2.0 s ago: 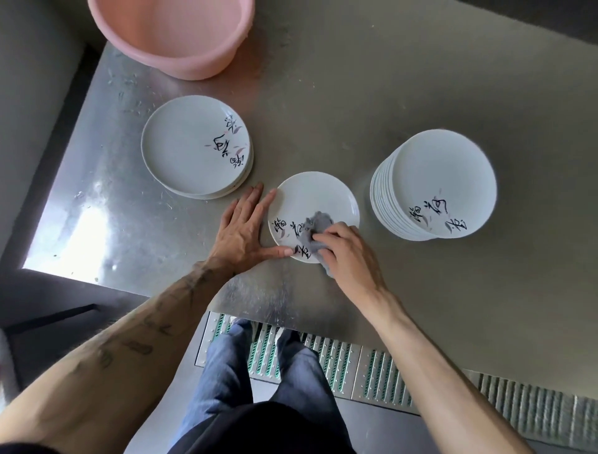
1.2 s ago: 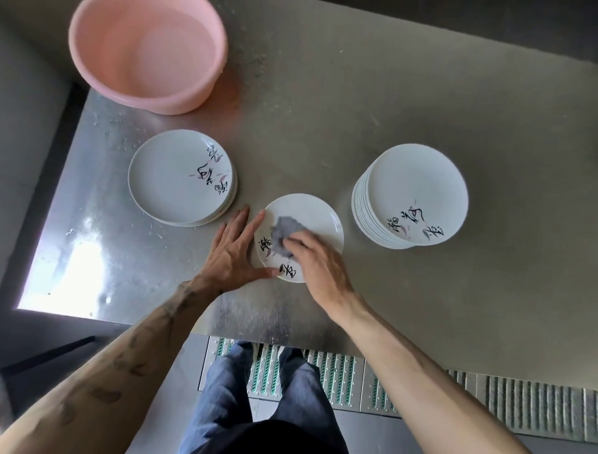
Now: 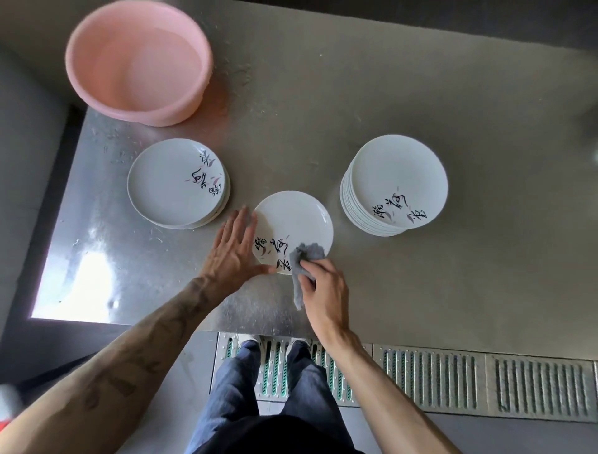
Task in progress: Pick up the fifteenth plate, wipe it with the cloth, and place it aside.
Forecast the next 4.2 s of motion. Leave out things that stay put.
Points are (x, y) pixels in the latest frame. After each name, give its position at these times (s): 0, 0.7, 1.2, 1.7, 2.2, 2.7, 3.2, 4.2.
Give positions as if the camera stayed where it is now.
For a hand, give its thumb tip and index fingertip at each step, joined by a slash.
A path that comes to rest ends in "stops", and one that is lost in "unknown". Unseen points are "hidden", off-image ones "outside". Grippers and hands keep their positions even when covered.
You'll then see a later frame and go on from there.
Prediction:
grey cloth: (303, 264) (308, 265) (330, 224) (290, 202) (324, 180) (265, 162) (256, 188) (285, 166)
white plate with calligraphy: (292, 232) (293, 233) (299, 217) (304, 239) (295, 219) (296, 212) (286, 203) (287, 220)
left hand: (278, 269)/(251, 212) (278, 276)/(278, 245) (285, 239)/(279, 239) (278, 235)/(288, 244) (256, 218)/(270, 220) (254, 210)/(270, 213) (241, 208)/(259, 207) (244, 221)/(260, 225)
right hand: (304, 277)/(299, 261) (310, 278)/(308, 260) (334, 228)/(337, 212) (307, 215)/(299, 195) (338, 184)/(330, 163) (290, 180)/(277, 156) (284, 227)/(268, 199) (306, 197)/(296, 166)

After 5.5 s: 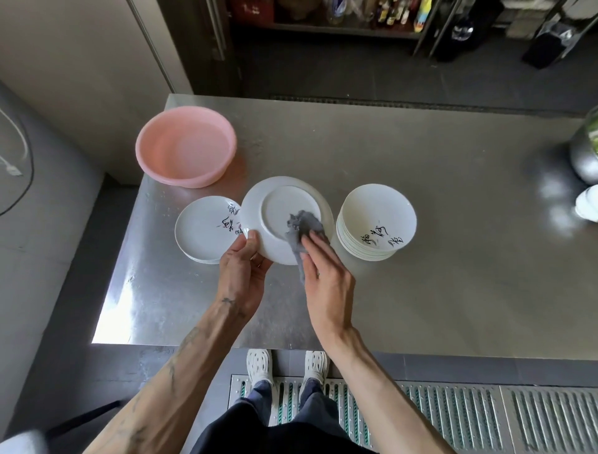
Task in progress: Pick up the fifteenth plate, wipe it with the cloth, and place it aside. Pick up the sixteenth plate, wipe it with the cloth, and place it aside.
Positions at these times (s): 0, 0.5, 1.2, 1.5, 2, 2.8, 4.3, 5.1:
grey cloth: (302, 230) (321, 222) (303, 199) (287, 198) (353, 211) (408, 221) (242, 218) (306, 245)
white plate with calligraphy: (287, 220) (288, 223) (302, 245) (299, 246) (326, 228) (375, 209) stops
white plate with calligraphy: (210, 228) (210, 228) (210, 228) (210, 228) (210, 228) (210, 228) (211, 227) (277, 250)
left hand: (256, 234)/(265, 228) (257, 235)/(268, 229) (274, 244)/(285, 248) (274, 243)/(280, 255) (307, 234)/(304, 242) (365, 241)/(336, 195) (190, 242)/(178, 230) (264, 266)/(244, 245)
right hand: (309, 254)/(310, 235) (330, 231)/(328, 216) (312, 206)/(303, 192) (297, 205)/(289, 195) (352, 208)/(348, 210) (408, 223)/(422, 209) (247, 219)/(247, 221) (310, 246)/(308, 248)

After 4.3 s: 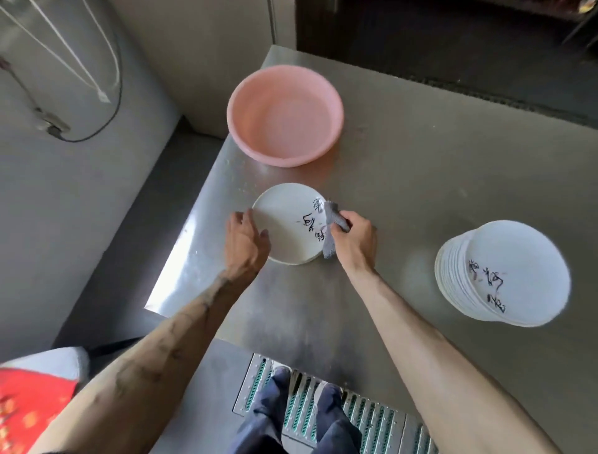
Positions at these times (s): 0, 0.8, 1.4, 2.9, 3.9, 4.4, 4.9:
grey cloth: (332, 225) (401, 281) (393, 274) (388, 272) (347, 293) (379, 300) (375, 295)
white plate with calligraphy: (290, 223) (361, 273) (369, 288) (370, 289) (374, 287) stops
left hand: (264, 235)/(253, 216) (343, 290)/(324, 256) (360, 327)/(334, 264) (361, 328)/(336, 261) (359, 329)/(335, 263) (367, 326)/(336, 262) (361, 328)/(337, 260)
right hand: (337, 228)/(337, 230) (406, 283)/(405, 288) (393, 279)/(396, 266) (388, 286)/(388, 269) (353, 312)/(346, 298) (385, 317)/(379, 303) (385, 320)/(377, 303)

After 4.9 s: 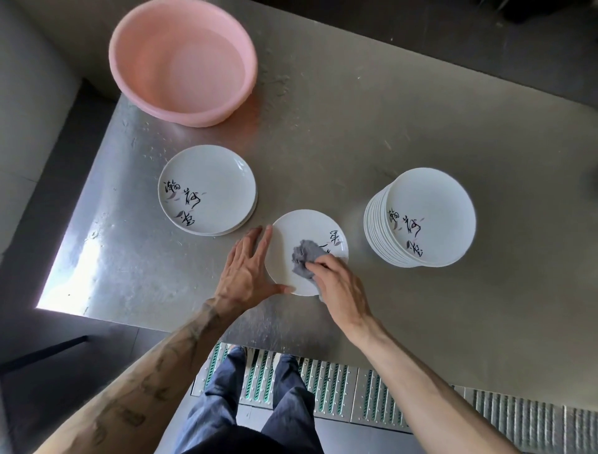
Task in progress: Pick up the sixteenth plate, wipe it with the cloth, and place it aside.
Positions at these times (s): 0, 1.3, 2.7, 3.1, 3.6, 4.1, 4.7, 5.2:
grey cloth: (306, 257) (329, 242) (353, 267) (354, 215) (309, 226) (355, 212) (329, 199) (311, 223)
white plate with calligraphy: (306, 252) (307, 254) (313, 250) (330, 253) (337, 265) (333, 259) (335, 243) (332, 237)
left hand: (294, 291)/(266, 226) (294, 293)/(270, 224) (295, 280)/(304, 254) (315, 251)/(304, 269) (311, 252)/(314, 269) (298, 246)/(315, 254) (297, 232)/(319, 237) (292, 231)/(315, 233)
right hand: (318, 280)/(310, 265) (339, 266)/(333, 252) (357, 267)/(355, 260) (361, 231)/(362, 213) (321, 248)/(311, 225) (368, 220)/(363, 198) (343, 229)/(338, 204) (327, 254)/(322, 231)

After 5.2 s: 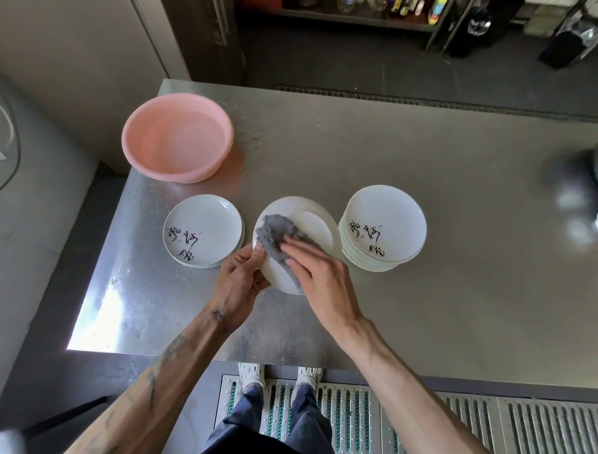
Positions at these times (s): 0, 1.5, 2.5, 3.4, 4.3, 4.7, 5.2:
grey cloth: (277, 236) (316, 238) (290, 237) (310, 237) (293, 203) (321, 220) (374, 225)
white plate with calligraphy: (296, 245) (289, 239) (279, 224) (280, 230) (301, 260) (297, 250) (326, 232)
left hand: (265, 245)/(283, 245) (255, 239)/(273, 239) (243, 233)/(261, 229) (243, 237)/(262, 230) (271, 252)/(286, 264) (276, 248)/(287, 263) (323, 253)/(327, 240)
right hand: (293, 258)/(286, 241) (326, 247)/(323, 226) (299, 263)/(298, 240) (318, 255)/(314, 235) (302, 210)/(292, 195) (327, 210)/(323, 211) (372, 218)/(375, 208)

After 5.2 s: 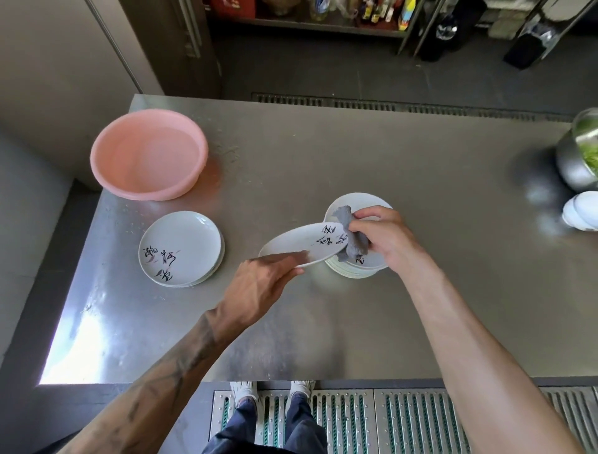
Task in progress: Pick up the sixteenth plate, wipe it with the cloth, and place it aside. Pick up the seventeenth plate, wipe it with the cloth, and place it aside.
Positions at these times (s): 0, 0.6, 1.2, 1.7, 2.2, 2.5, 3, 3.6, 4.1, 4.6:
grey cloth: (351, 235) (399, 240) (416, 235) (291, 235) (212, 231) (209, 233) (284, 255) (291, 271) (262, 264) (262, 252)
white plate with calligraphy: (304, 244) (359, 229) (366, 228) stops
white plate with calligraphy: (179, 248) (179, 248) (179, 248) (179, 248) (178, 248) (178, 248) (250, 266) (270, 287) stops
left hand: (300, 267)/(305, 253) (342, 260)/(336, 223) (353, 262)/(333, 216) (259, 260)/(253, 247) (153, 265)/(146, 251) (154, 262)/(146, 249) (237, 286)/(217, 257) (268, 325)/(235, 272) stops
right hand: (349, 228)/(351, 218) (395, 238)/(406, 227) (418, 243)/(427, 226) (294, 243)/(292, 224) (215, 235)/(215, 227) (215, 239)/(211, 230) (287, 261)/(285, 251) (292, 280)/(291, 265) (268, 275)/(267, 266) (269, 270)/(267, 256)

